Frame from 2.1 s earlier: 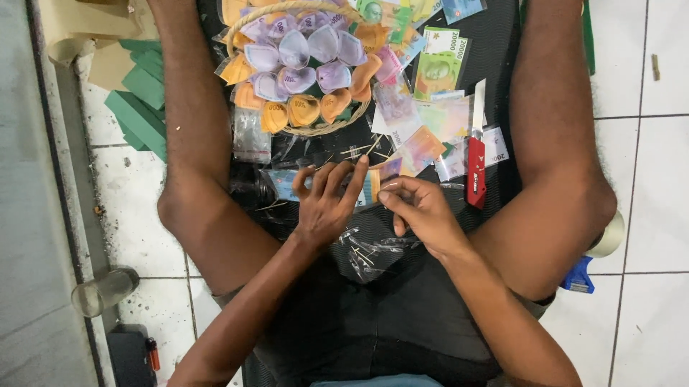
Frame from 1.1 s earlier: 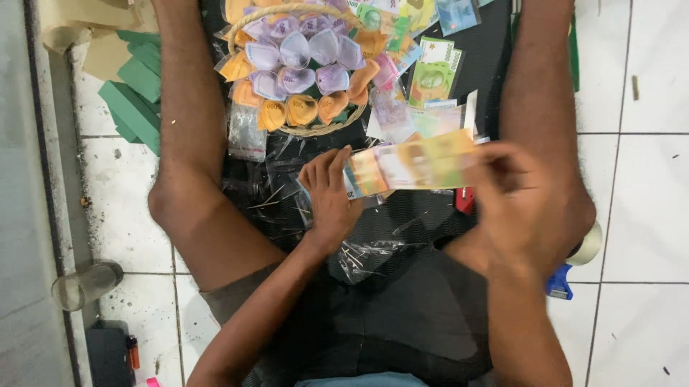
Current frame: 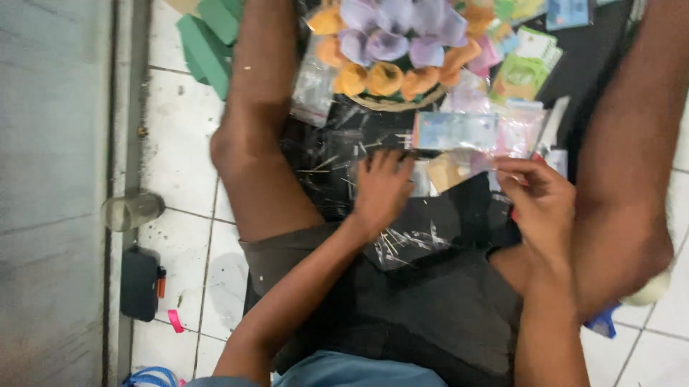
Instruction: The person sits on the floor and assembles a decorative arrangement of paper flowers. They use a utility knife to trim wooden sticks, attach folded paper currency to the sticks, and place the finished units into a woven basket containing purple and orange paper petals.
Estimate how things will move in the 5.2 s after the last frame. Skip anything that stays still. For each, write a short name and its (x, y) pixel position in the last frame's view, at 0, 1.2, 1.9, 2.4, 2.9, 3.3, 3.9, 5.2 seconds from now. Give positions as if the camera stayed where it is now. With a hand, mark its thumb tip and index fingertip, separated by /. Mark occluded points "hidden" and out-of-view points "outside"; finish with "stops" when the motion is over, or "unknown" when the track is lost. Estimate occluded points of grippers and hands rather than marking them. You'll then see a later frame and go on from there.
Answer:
orange 5000 banknote: (474, 164) (503, 163) (440, 192) (524, 155) (545, 184) (521, 179) (490, 195) (450, 207)
clear plastic sleeve: hidden (381, 153) (384, 153) (409, 163) (419, 168) (431, 174) (435, 194) (426, 216)
left hand: (409, 184)/(412, 154) (368, 138)/(370, 132) (364, 154)/(361, 140) (398, 161)/(395, 146) (404, 164)/(402, 151) (433, 189)/(434, 175) (438, 207)/(442, 197) (449, 203)/(452, 200)
right hand: (501, 174)/(500, 168) (525, 171)/(533, 155) (465, 186)/(461, 155) (564, 168)/(580, 162) (575, 211)/(584, 205) (584, 177)/(608, 181) (538, 187)/(550, 181) (465, 184)/(468, 179)

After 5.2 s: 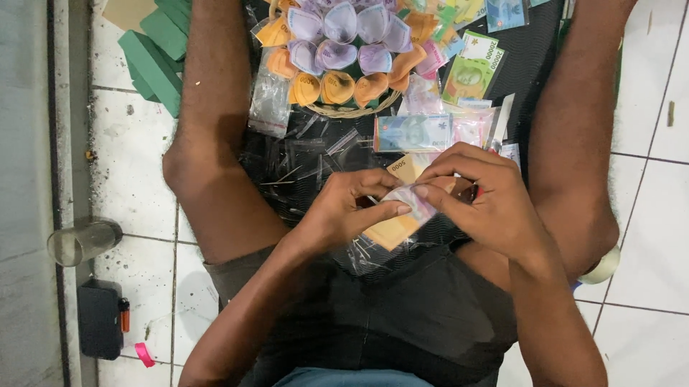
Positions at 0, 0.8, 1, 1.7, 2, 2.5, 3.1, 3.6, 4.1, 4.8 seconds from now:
orange 5000 banknote: (407, 212) (412, 199) (413, 200) (408, 202) (405, 201) (403, 202) (403, 199) (407, 199) (402, 198) (401, 201)
left hand: (406, 207)/(410, 204) (406, 216)/(404, 198) (409, 217)/(402, 208) (411, 213)/(401, 202) (412, 212)/(398, 205) (413, 210)/(404, 199) (412, 207)/(408, 192) stops
right hand: (419, 188)/(421, 183) (423, 183)/(423, 185) (419, 186)/(418, 191) (415, 190)/(414, 188) (415, 191)/(414, 183) (413, 190)/(415, 189) (405, 204)/(410, 190) (411, 201)/(415, 196) (415, 202)/(411, 205) (413, 207)/(416, 203)

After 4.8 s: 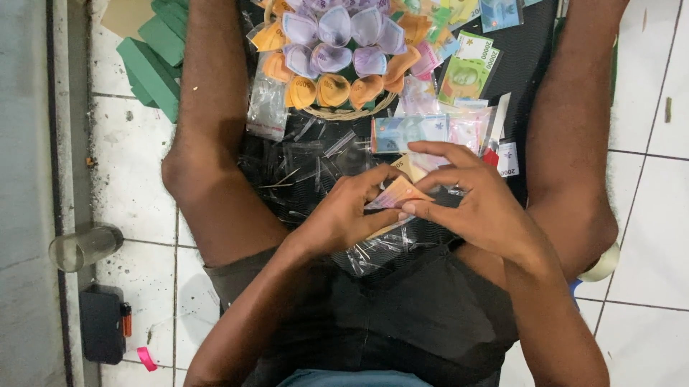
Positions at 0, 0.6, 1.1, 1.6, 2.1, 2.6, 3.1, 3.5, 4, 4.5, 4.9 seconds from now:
orange 5000 banknote: (396, 200) (385, 210) (381, 209) (357, 184) (350, 191) (348, 197) (362, 196) (395, 218) (423, 239) stops
clear plastic sleeve: (386, 226) (367, 227) (368, 219) (345, 195) (341, 199) (343, 201) (361, 198) (396, 220) (441, 216) (417, 228) (321, 245)
left hand: (403, 214)/(404, 188) (407, 211)/(419, 185) (391, 214)/(404, 179) (376, 172)/(378, 162) (372, 181)/(377, 168) (361, 182)/(365, 180) (362, 189)/(365, 183) (313, 171)/(302, 126) (416, 196)/(414, 168) (407, 205)/(411, 182) (396, 207)/(401, 195)
right hand: (408, 206)/(411, 202) (417, 191)/(415, 190) (423, 192)/(424, 188) (421, 187)/(423, 175) (420, 197)/(407, 184) (409, 199)/(408, 194) (411, 195)/(406, 191) (421, 206)/(431, 184) (427, 199)/(433, 191) (421, 194)/(417, 190) (450, 175)/(440, 178)

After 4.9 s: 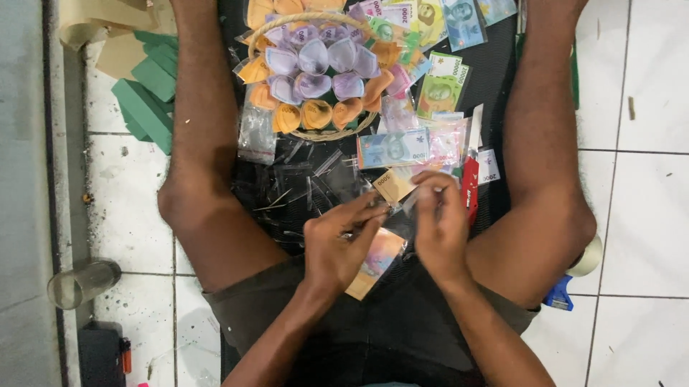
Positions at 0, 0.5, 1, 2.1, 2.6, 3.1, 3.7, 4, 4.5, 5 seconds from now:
orange 5000 banknote: (376, 263) (376, 263) (376, 263) (397, 277) (410, 295) (412, 297) (424, 251) (410, 268) (392, 278) (389, 249)
clear plastic sleeve: (377, 260) (377, 260) (377, 260) (397, 274) (413, 294) (414, 296) (428, 252) (412, 267) (393, 277) (391, 249)
left hand: (382, 217)/(385, 206) (302, 185)/(278, 161) (344, 204)/(309, 159) (388, 245)/(407, 235) (395, 263)/(426, 266) (402, 281)/(419, 262) (397, 259)/(415, 235) (385, 260)/(396, 233) (368, 267)/(381, 247) (377, 250)/(361, 270)
right hand: (429, 184)/(421, 188) (418, 188)/(411, 181) (375, 211)/(374, 204) (426, 252)/(418, 237) (457, 270)/(447, 263) (459, 288)/(446, 273) (407, 278)/(430, 185) (429, 246)/(422, 179) (406, 234)/(397, 241) (406, 222)/(404, 222)

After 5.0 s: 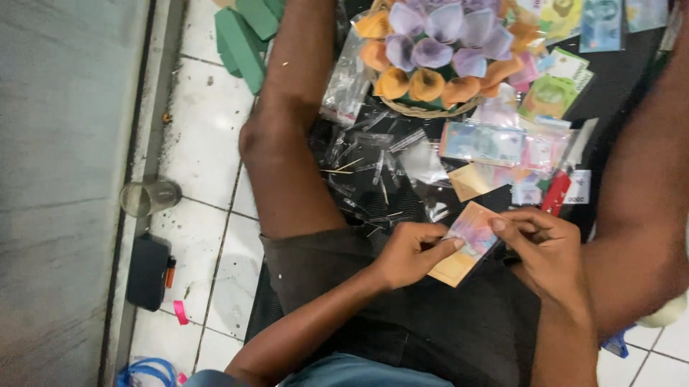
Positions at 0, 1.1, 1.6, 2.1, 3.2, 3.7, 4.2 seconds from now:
orange 5000 banknote: (465, 244) (450, 178) (469, 172) (459, 177) (487, 211) (472, 203) (483, 205)
clear plastic sleeve: (467, 245) (450, 176) (469, 169) (460, 175) (488, 208) (473, 202) (483, 205)
left hand: (460, 242)/(436, 258) (434, 164)/(444, 157) (467, 168)/(479, 162) (469, 183)/(466, 171) (491, 233)/(501, 191) (467, 210)/(484, 200) (481, 208)/(506, 205)
right hand: (496, 222)/(492, 221) (469, 228)/(469, 230) (507, 185)/(516, 175) (550, 192)/(529, 185) (501, 212)/(510, 207) (501, 209)/(523, 174) (509, 203)/(521, 168)

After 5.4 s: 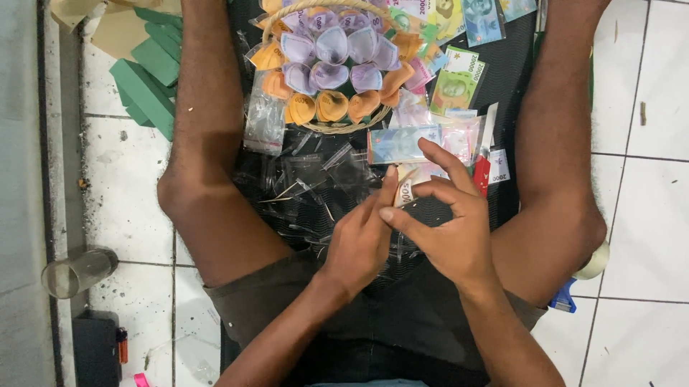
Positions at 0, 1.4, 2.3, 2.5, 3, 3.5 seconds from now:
orange 5000 banknote: (402, 193) (364, 258) (390, 249) (387, 243) (343, 203) (339, 191)
clear plastic sleeve: (402, 193) (364, 258) (390, 249) (387, 243) (343, 203) (339, 191)
left hand: (389, 211)/(392, 171) (366, 261)/(368, 242) (390, 249)/(391, 245) (384, 247)/(383, 238) (336, 201)/(327, 208) (332, 193)/(329, 192)
right hand: (384, 210)/(407, 198) (370, 261)/(373, 263) (391, 249)/(395, 255) (394, 241)/(389, 235) (501, 82)/(535, 73) (543, 28)/(535, 29)

